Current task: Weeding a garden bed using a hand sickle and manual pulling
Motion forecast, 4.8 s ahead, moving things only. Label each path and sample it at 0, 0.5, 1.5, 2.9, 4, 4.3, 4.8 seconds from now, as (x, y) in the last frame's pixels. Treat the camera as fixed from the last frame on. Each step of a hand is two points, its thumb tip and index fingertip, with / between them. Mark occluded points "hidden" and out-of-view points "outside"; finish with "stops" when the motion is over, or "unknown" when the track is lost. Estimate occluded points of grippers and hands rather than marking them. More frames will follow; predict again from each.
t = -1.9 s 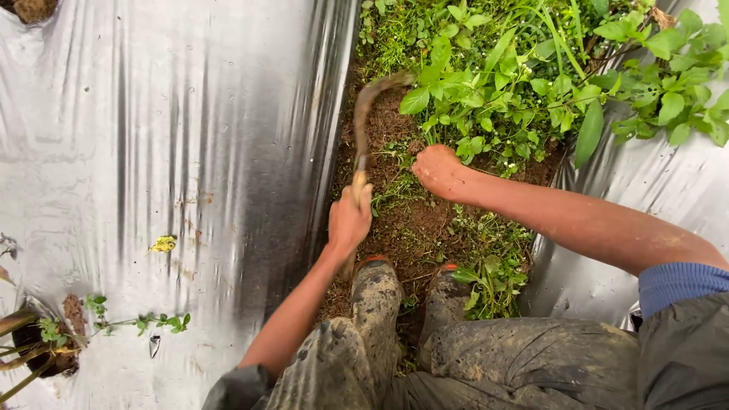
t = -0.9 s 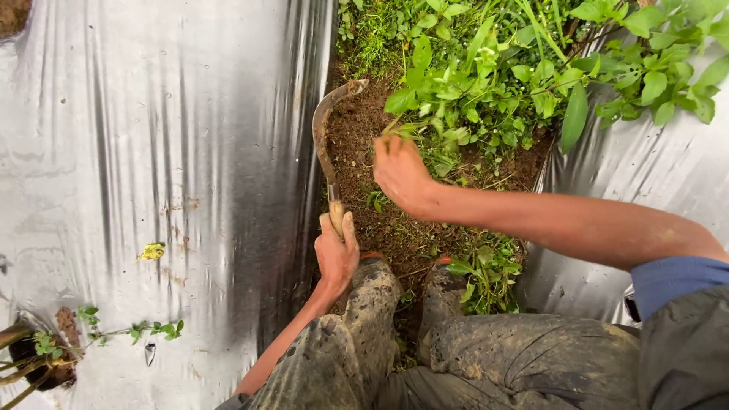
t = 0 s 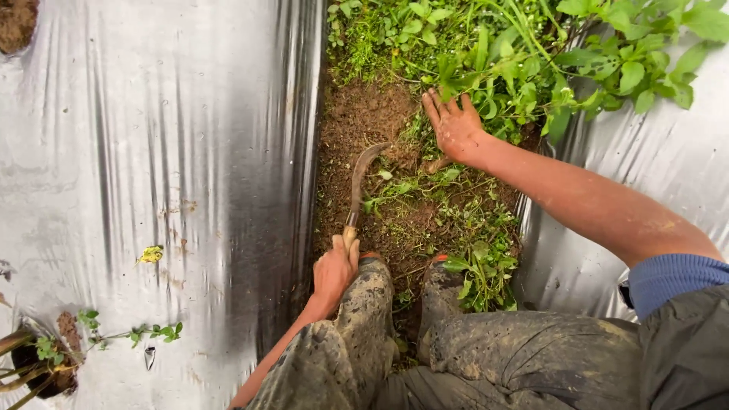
hand sickle with wooden handle: (353, 216) (329, 197) (347, 170) (359, 198) (359, 229) (331, 215) (337, 203)
left hand: (358, 241)/(342, 238) (340, 222)/(330, 223) (357, 199)/(347, 206) (366, 222)/(354, 231) (358, 255)/(340, 251) (340, 241)/(330, 244) (344, 226)/(336, 231)
right hand: (439, 164)/(435, 97) (394, 145)/(406, 125) (406, 202)/(407, 180) (436, 229)/(435, 190) (433, 227)/(442, 198) (410, 210)/(438, 188) (409, 131)/(406, 120)

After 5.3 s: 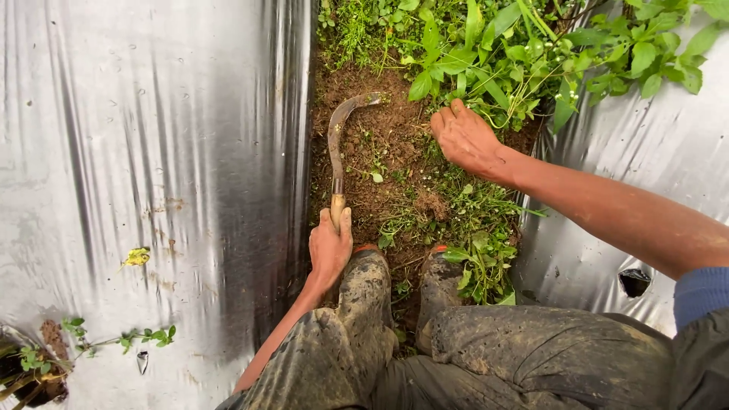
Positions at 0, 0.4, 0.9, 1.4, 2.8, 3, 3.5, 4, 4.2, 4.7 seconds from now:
hand sickle with wooden handle: (337, 186) (344, 193) (371, 214) (368, 206) (352, 206) (346, 207) (351, 186) (362, 195) (349, 192) (337, 188)
left hand: (346, 211)/(339, 217) (356, 219)/(342, 221) (372, 236)/(356, 238) (371, 230)/(355, 233) (358, 232)/(343, 237) (356, 230)/(339, 233) (365, 218)/(350, 224) (367, 223)/(351, 229) (356, 219)/(340, 227) (350, 214)/(337, 223)
right hand: (439, 137)/(441, 131) (426, 173)/(432, 161) (417, 227)/(433, 186) (423, 246)/(427, 185) (441, 198)/(443, 191) (451, 202)/(458, 208) (467, 191)/(475, 199) (455, 187)/(464, 198) (451, 182)/(438, 173) (460, 207)/(465, 185)

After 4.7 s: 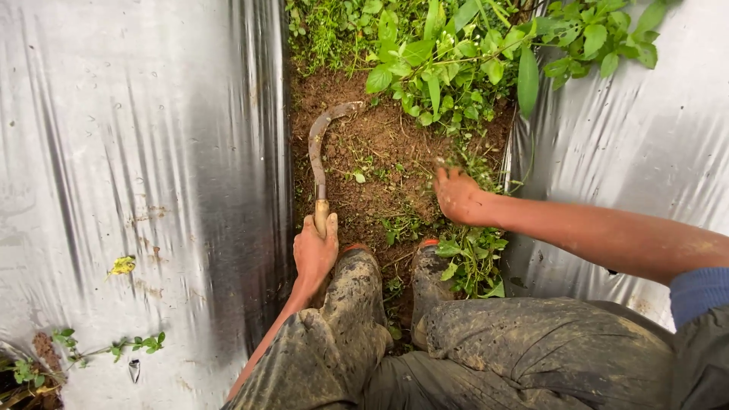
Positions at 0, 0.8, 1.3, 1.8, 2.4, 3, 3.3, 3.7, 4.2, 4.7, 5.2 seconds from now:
hand sickle with wooden handle: (320, 191) (301, 208) (299, 216) (300, 219) (305, 217) (304, 207) (310, 232) (314, 216) (316, 220) (299, 209) (297, 244)
left hand: (333, 215)/(323, 226) (319, 232)/(309, 237) (318, 238)/(306, 243) (319, 239)/(305, 244) (321, 242)/(310, 247) (321, 236)/(305, 240) (321, 259)/(300, 255) (327, 249)/(313, 248) (327, 250)/(312, 250) (318, 238)/(301, 244) (310, 273)/(293, 268)
right hand: (445, 203)/(448, 181) (353, 149)/(346, 138) (352, 125)/(350, 125) (331, 141)/(343, 120) (359, 170)/(377, 179) (401, 190)/(409, 191) (401, 180)/(406, 180) (397, 177)/(400, 177) (399, 176)/(401, 177) (371, 147)/(364, 146) (362, 153)/(355, 151)

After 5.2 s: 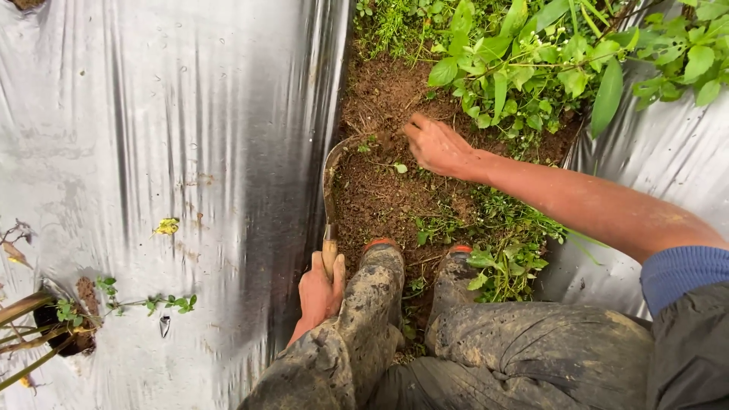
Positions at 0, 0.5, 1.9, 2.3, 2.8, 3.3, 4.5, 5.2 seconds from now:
hand sickle with wooden handle: (330, 231) (342, 238) (355, 213) (361, 211) (356, 226) (340, 198) (414, 44) (404, 91)
left hand: (340, 262)/(322, 254) (349, 268)/(338, 272) (361, 241)/(350, 246) (369, 240)/(357, 247) (353, 266)/(349, 251) (355, 240)/(336, 227) (418, 60)/(406, 67) (412, 106)/(395, 122)
right hand: (412, 150)/(405, 147) (389, 154)/(389, 147) (434, 158)/(422, 147) (449, 163)/(465, 175) (482, 229)/(496, 210) (472, 252)/(463, 251) (508, 91)/(521, 82) (481, 98)/(517, 63)

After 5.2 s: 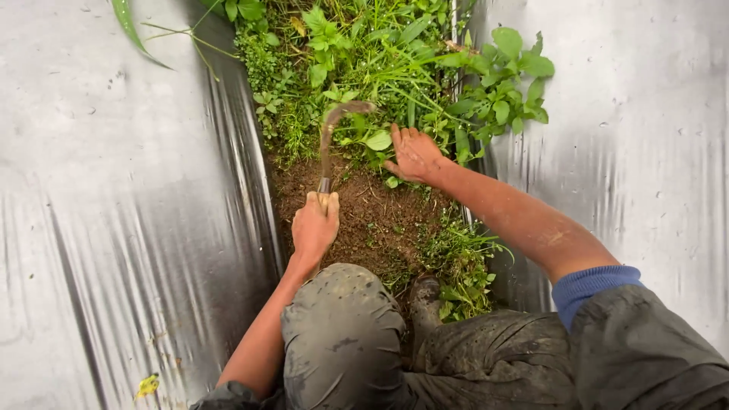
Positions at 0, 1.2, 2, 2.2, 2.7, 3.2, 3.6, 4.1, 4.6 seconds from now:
hand sickle with wooden handle: (325, 184) (331, 218) (364, 143) (373, 161) (335, 241) (337, 165) (371, 135) (362, 136) (368, 148)
bunch of leafy green weeds: (387, 146) (398, 160) (400, 166) (405, 164) (397, 173) (419, 169) stops
left hand: (336, 194)/(327, 208) (337, 241)/(323, 246) (365, 161)/(341, 164) (376, 176)/(353, 182) (340, 255)/(316, 263) (346, 180)/(322, 190) (377, 150)/(359, 158) (370, 150)/(353, 158) (367, 163)/(354, 169)
right hand: (383, 165)/(398, 133) (409, 151)/(404, 148) (413, 154)/(419, 159) (415, 155)/(421, 152) (410, 166)/(418, 162) (426, 161)/(429, 148) (437, 133)/(445, 111) (447, 145)/(457, 137) (433, 156)/(437, 152)

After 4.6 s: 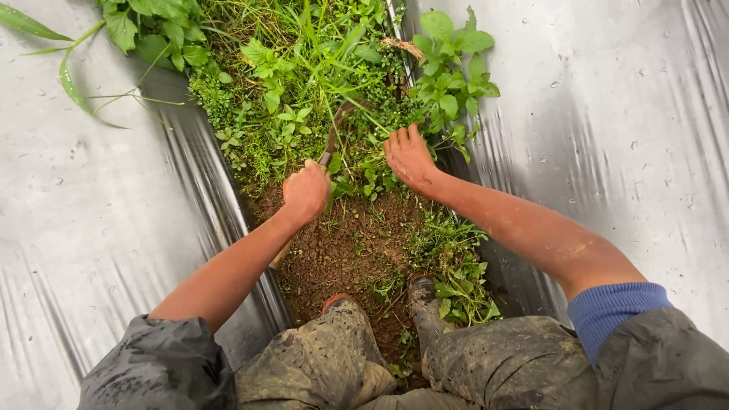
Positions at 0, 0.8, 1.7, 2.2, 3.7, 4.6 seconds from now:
hand sickle with wooden handle: (325, 159) (288, 216) (297, 226) (293, 170) (271, 195) (297, 189)
bunch of leafy green weeds: (370, 171) (359, 178) (382, 213) (471, 267) (467, 274) (467, 274)
left hand: (326, 174)/(316, 182) (298, 228)/(291, 241) (303, 237)/(293, 247) (307, 182)/(297, 194) (282, 205)/(274, 221) (311, 201)/(292, 215)
right hand: (395, 153)/(399, 149) (385, 157)/(393, 166) (401, 220)/(404, 217) (492, 260)/(495, 248) (356, 162)/(352, 165) (368, 202)/(353, 201)

